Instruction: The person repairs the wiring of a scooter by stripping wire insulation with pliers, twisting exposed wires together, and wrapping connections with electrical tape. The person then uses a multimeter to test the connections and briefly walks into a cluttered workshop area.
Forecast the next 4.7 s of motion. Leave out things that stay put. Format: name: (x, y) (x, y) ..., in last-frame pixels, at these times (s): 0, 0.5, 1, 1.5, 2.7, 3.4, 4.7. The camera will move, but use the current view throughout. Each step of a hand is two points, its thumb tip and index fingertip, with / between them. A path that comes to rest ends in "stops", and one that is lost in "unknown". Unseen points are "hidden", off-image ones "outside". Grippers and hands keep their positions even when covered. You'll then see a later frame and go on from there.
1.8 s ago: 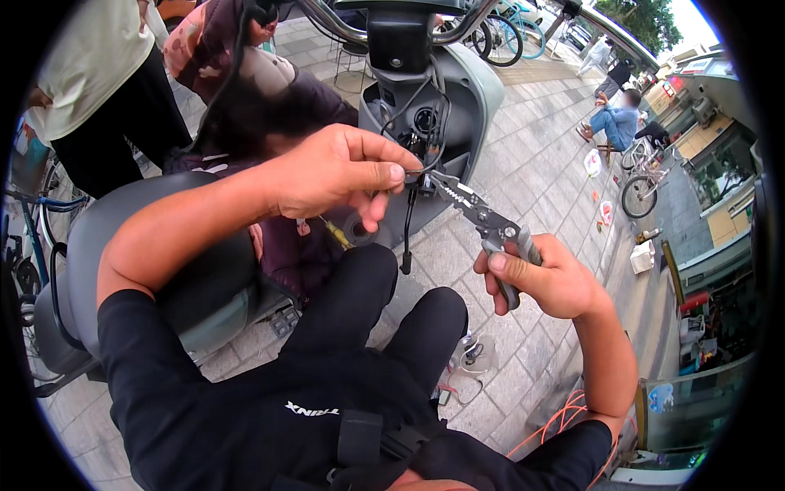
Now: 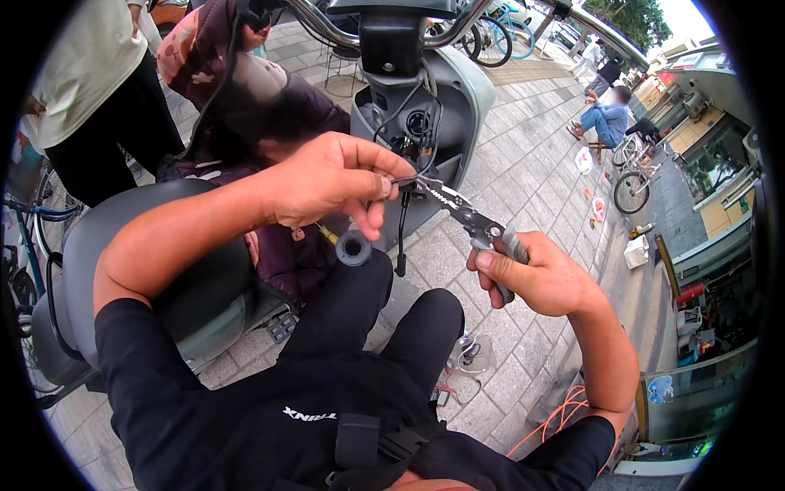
grey-handled wire stripping pliers: (482, 228) (481, 230) (479, 230) (473, 234) (515, 290) (467, 262) hidden
black throttle grip with cable: hidden (353, 246) (353, 245) (349, 245) (375, 281) (403, 282) (416, 281)
thin dark scooter cable: hidden (419, 175) (417, 178) (412, 181) (400, 195) (403, 200) (415, 201)
right hand: (480, 259)/(485, 277) (478, 258)/(494, 284) (476, 258)/(493, 285) (474, 267)/(490, 290) (501, 300)/(500, 292) (449, 281)/(449, 264) (490, 318)/(491, 314)

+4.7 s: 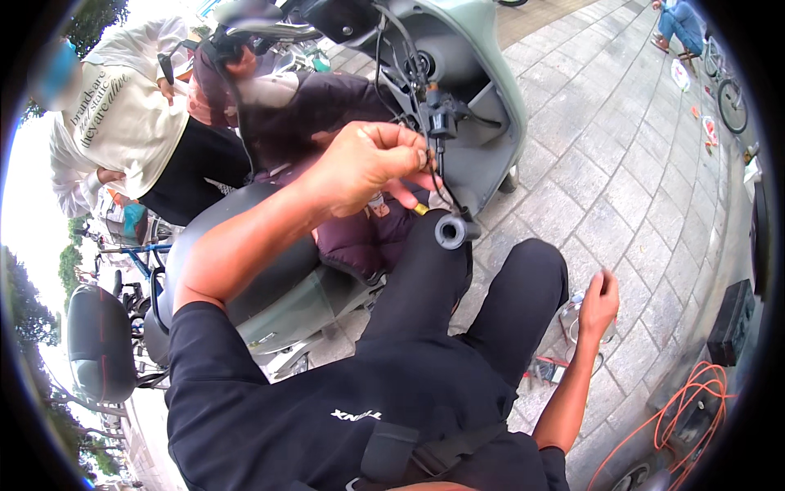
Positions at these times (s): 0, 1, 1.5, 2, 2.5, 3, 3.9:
black throttle grip with cable: (453, 231) (404, 188) (404, 208) (392, 222) (408, 230) (397, 233) (395, 231)
thin dark scooter cable: (427, 141) (410, 124) (416, 130) (427, 143) stops
left hand: (425, 155)/(426, 161) (394, 143)/(398, 139) (400, 150)/(401, 144) (417, 156)/(419, 169) (413, 148)/(422, 169) (414, 153)/(416, 178) (408, 154)/(425, 161)
right hand: (598, 275)/(602, 271) (412, 141)/(411, 144) (413, 145)/(410, 148) (426, 149)/(421, 152) (431, 147)/(425, 144) (431, 153)/(427, 154) (443, 151)/(438, 140)

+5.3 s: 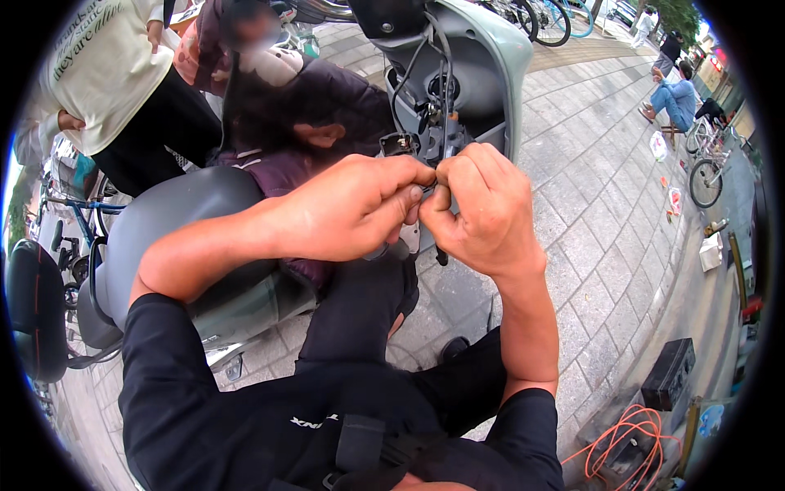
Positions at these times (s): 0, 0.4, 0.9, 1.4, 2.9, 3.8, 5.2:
grey-handled wire stripping pliers: hidden hidden hidden (484, 397) hidden (430, 206) (416, 207)
black throttle grip with cable: (388, 253) (407, 262) (406, 270) (367, 211) (383, 223) (346, 215) (344, 224)
thin dark scooter cable: (439, 160) (443, 153) (440, 140) (369, 77) (438, 131) (420, 112) (425, 122)
left hand: (416, 196)/(437, 185) (423, 168)/(429, 183) (422, 165)/(426, 184) (336, 102)/(351, 98) (409, 160)/(432, 152) (396, 136)/(422, 132) (399, 155)/(422, 143)
right hand: (446, 187)/(456, 182) (450, 168)/(441, 163) (446, 155)/(427, 151) (578, 366)/(571, 366) (470, 369)/(465, 365) (534, 251)/(541, 176) (530, 254)/(531, 179)

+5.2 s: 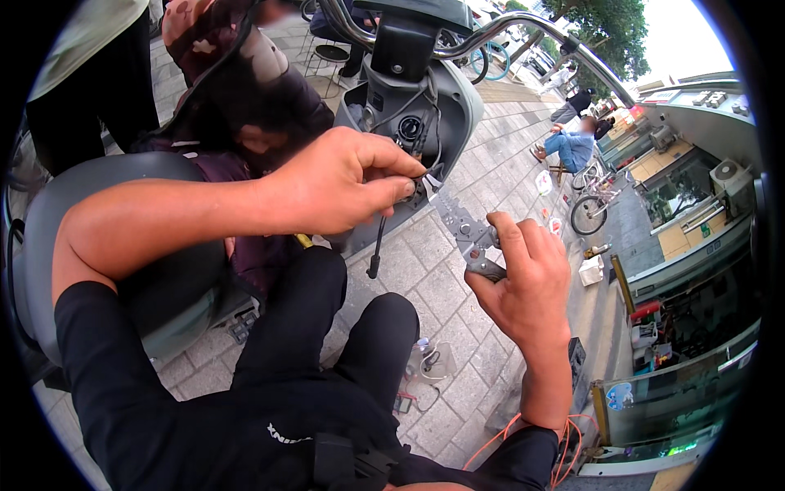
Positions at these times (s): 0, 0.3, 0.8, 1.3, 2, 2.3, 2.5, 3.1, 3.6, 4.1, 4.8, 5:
grey-handled wire stripping pliers: (469, 237) (469, 238) (455, 339) hidden hidden hidden hidden hidden hidden hidden hidden hidden
black throttle grip with cable: (340, 239) (337, 232) (355, 241) (339, 265) (339, 282) (348, 268) (348, 268) (344, 252) (334, 267) (347, 252) (342, 241) (341, 249)
thin dark scooter cable: (430, 167) (436, 165) (421, 182) (398, 200) (391, 208) (390, 206) (392, 200) (400, 192) (395, 198) (398, 194) stops
left hand: (408, 188)/(418, 181) (409, 182)/(416, 179) (404, 187)/(403, 190) (392, 206)/(384, 219) (386, 211)/(383, 217) (383, 208)/(379, 215) (383, 212)/(380, 216) (390, 210)/(385, 214) (374, 217)/(369, 211) (380, 217)/(368, 208) (383, 193)/(382, 200) (384, 201)/(383, 208)
right hand: (483, 268)/(496, 220) (478, 263)/(491, 226) (445, 348)/(462, 348) (424, 362)/(432, 360) (395, 220)/(388, 227) (395, 216)/(389, 223) (392, 214)/(390, 220) (399, 208)/(397, 210) (395, 214)/(393, 214) (398, 210)/(396, 210) (402, 202)/(399, 203) (402, 203)/(401, 204)

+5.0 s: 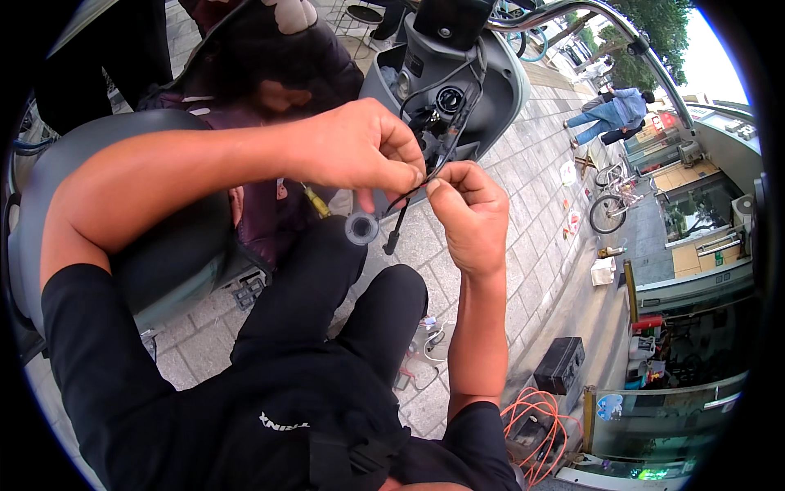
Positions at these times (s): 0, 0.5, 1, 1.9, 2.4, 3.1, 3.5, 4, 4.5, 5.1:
black throttle grip with cable: (361, 228) (348, 241) (344, 261) (366, 233) (384, 223) (389, 217) (382, 233) (382, 237) (382, 241) (385, 251)
thin dark scooter cable: (435, 171) (424, 171) (428, 163) (426, 165) (424, 151) (418, 159) (418, 159) (445, 182) (429, 176) (412, 166)
left hand: (416, 180)/(413, 187) (407, 201)/(394, 192) (416, 193)/(399, 187) (412, 189)/(403, 186) (412, 176)/(397, 180) (402, 182)/(397, 181) (396, 178)/(395, 181) (424, 217)/(425, 197) (419, 189)/(413, 192) (405, 174)/(388, 178)
right hand: (434, 183)/(433, 183) (422, 193)/(424, 193) (421, 187)/(423, 188) (423, 187)/(432, 186) (417, 188)/(429, 184) (420, 189)/(429, 183) (410, 191)/(423, 184) (447, 197)/(442, 196) (421, 198)/(431, 197) (410, 179)/(406, 184)

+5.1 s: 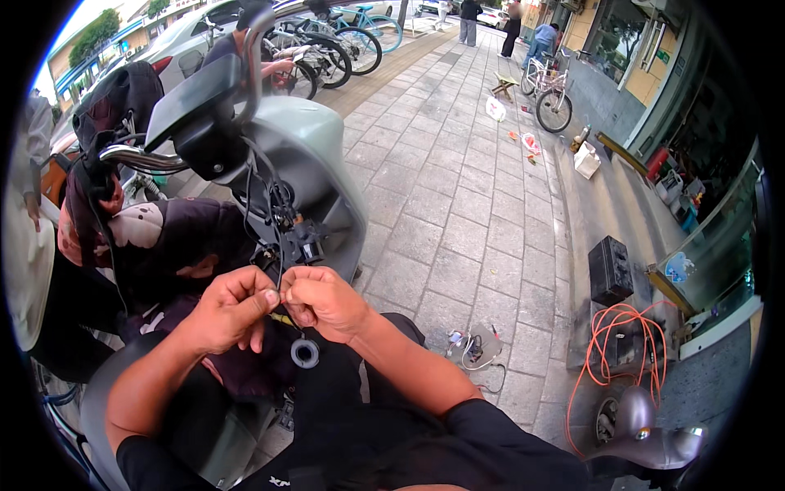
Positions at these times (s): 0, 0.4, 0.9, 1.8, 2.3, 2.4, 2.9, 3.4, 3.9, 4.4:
black throttle grip with cable: (304, 354) (286, 329) (274, 335) (304, 353) (288, 318) (285, 317) (269, 311) (280, 301) (275, 304) (273, 319)
thin dark scooter cable: (278, 280) (263, 273) (242, 247) (260, 273) (276, 237) (275, 233) (266, 215) (285, 207) (296, 221) (284, 211)
left hand: (273, 293)/(268, 302) (259, 293)/(254, 301) (229, 261)/(229, 273) (256, 291)/(247, 294) (275, 249)/(274, 258) (271, 245)/(273, 254) (270, 234)/(257, 243) (288, 219)/(284, 234) (278, 245)/(276, 232) (280, 222)/(275, 236)
right hand: (286, 289)/(286, 295) (265, 290)/(272, 299) (233, 266)/(245, 274) (265, 287)/(278, 280) (288, 241)/(289, 255) (281, 238)/(281, 251) (284, 218)/(283, 237) (290, 228)/(289, 241) (299, 227)/(292, 247) (291, 223)/(294, 240)

